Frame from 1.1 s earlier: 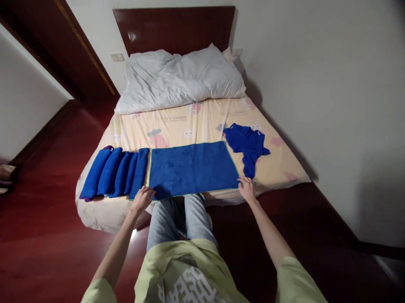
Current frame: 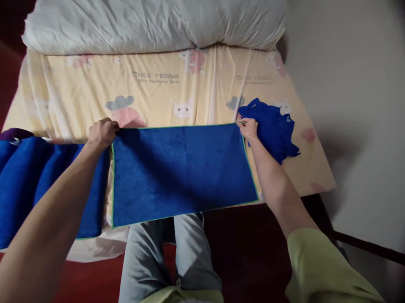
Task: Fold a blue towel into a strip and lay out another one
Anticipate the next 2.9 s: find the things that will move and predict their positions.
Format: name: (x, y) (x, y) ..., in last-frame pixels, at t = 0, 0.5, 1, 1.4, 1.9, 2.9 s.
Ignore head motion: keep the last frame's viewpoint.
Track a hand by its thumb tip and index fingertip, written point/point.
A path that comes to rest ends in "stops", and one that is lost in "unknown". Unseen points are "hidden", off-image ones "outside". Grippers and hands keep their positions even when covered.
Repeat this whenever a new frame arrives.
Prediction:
left hand: (121, 128)/(118, 128) (131, 128)/(126, 120) (145, 141)/(137, 129) (147, 151)/(140, 138) (137, 203)/(132, 185) (152, 275)/(158, 265)
right hand: (236, 122)/(236, 123) (234, 123)/(235, 119) (230, 131)/(233, 122) (226, 137)/(231, 126) (227, 181)/(228, 167) (187, 252)/(181, 243)

